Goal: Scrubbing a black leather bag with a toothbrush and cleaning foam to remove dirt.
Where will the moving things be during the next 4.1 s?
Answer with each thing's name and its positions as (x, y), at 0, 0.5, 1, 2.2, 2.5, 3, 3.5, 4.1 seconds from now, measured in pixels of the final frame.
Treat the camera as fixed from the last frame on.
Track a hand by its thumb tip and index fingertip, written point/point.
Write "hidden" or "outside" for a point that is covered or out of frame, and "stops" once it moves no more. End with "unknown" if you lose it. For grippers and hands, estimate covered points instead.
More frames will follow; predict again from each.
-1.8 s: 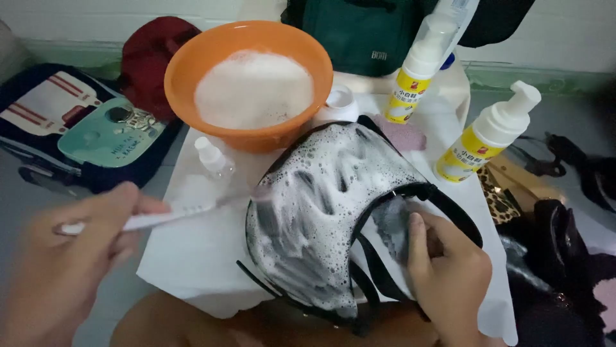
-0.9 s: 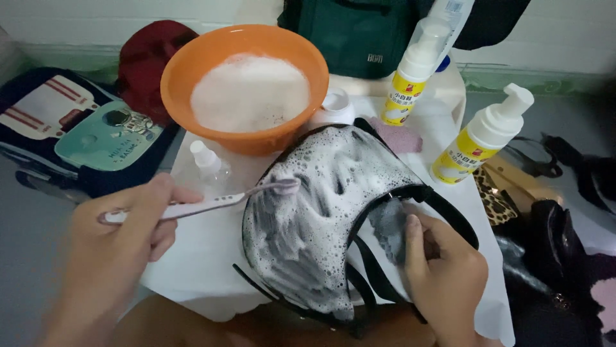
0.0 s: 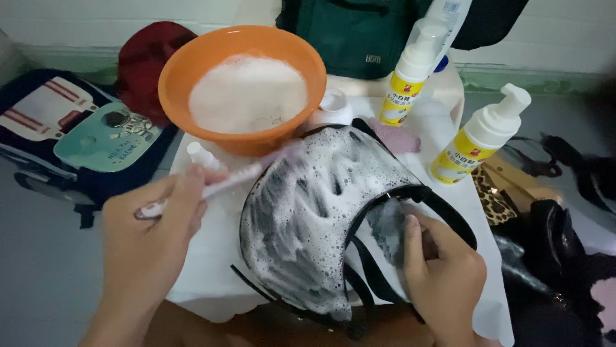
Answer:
white and purple toothbrush: (221, 183) (248, 173) (273, 164) (273, 218) (235, 219) (201, 278) (224, 321) (253, 337)
left hand: (195, 172)/(220, 178) (229, 171)/(251, 169) (269, 157)/(277, 162) (257, 226)/(276, 216) (222, 233)/(234, 222) (182, 260)/(202, 258) (165, 265)/(173, 279) (95, 294)/(98, 305)

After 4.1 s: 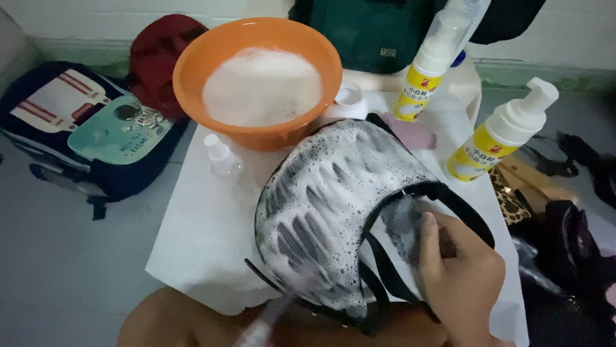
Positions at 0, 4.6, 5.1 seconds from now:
white and purple toothbrush: (258, 330) (248, 280) (245, 243)
left hand: (104, 282)/(107, 293) (215, 277)/(216, 255) (245, 269)/(256, 277)

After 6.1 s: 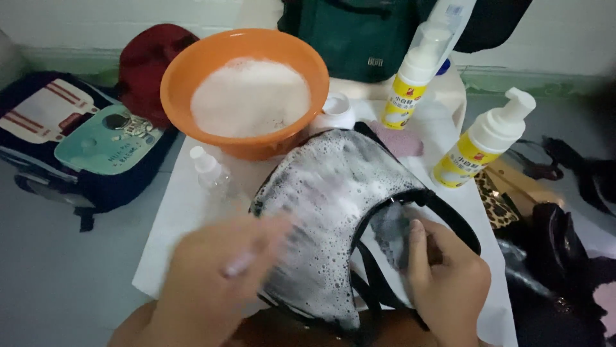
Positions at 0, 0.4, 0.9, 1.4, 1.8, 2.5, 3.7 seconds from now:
white and purple toothbrush: (281, 222) (281, 176) (319, 177) (362, 182) (327, 171) (267, 245) (176, 292)
left hand: (276, 238)/(287, 229) (286, 201)/(288, 202) (322, 192)/(329, 183) (350, 180)/(350, 169) (326, 175)/(328, 165) (235, 247)/(253, 235) (118, 282)/(153, 295)

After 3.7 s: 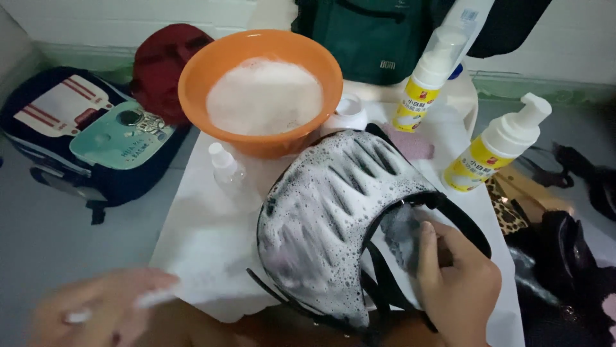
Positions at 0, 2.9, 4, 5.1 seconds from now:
white and purple toothbrush: (188, 287) hidden (244, 232) (182, 261)

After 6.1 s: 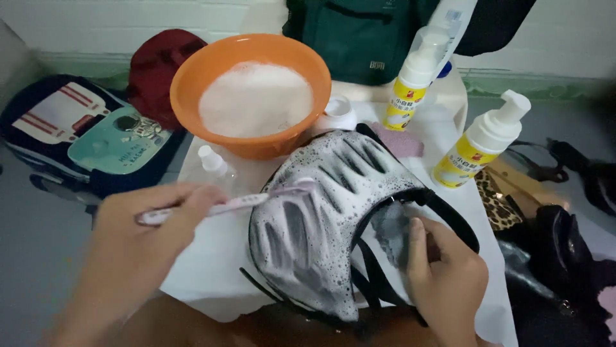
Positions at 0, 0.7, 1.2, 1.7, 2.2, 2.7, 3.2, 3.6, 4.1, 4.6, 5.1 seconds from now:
white and purple toothbrush: (229, 204) (274, 198) (313, 198) (320, 169) (325, 147) (318, 188) (251, 213) (230, 256) (232, 216) (228, 222) (271, 209)
left hand: (210, 213)/(223, 223) (268, 197)/(272, 195) (295, 191)/(304, 181) (328, 176)/(333, 170) (328, 161)/(331, 160) (303, 177)/(316, 172) (242, 218)/(255, 225) (176, 246)/(212, 257) (192, 217)/(225, 215) (191, 211)/(221, 218) (238, 206)/(256, 205)

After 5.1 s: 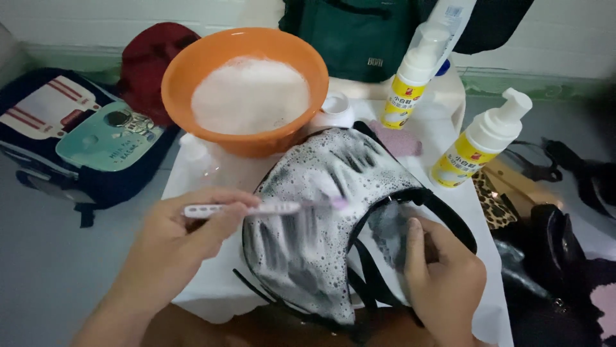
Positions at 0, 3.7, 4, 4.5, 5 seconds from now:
white and purple toothbrush: (268, 208) hidden (232, 298) (238, 291) (263, 297)

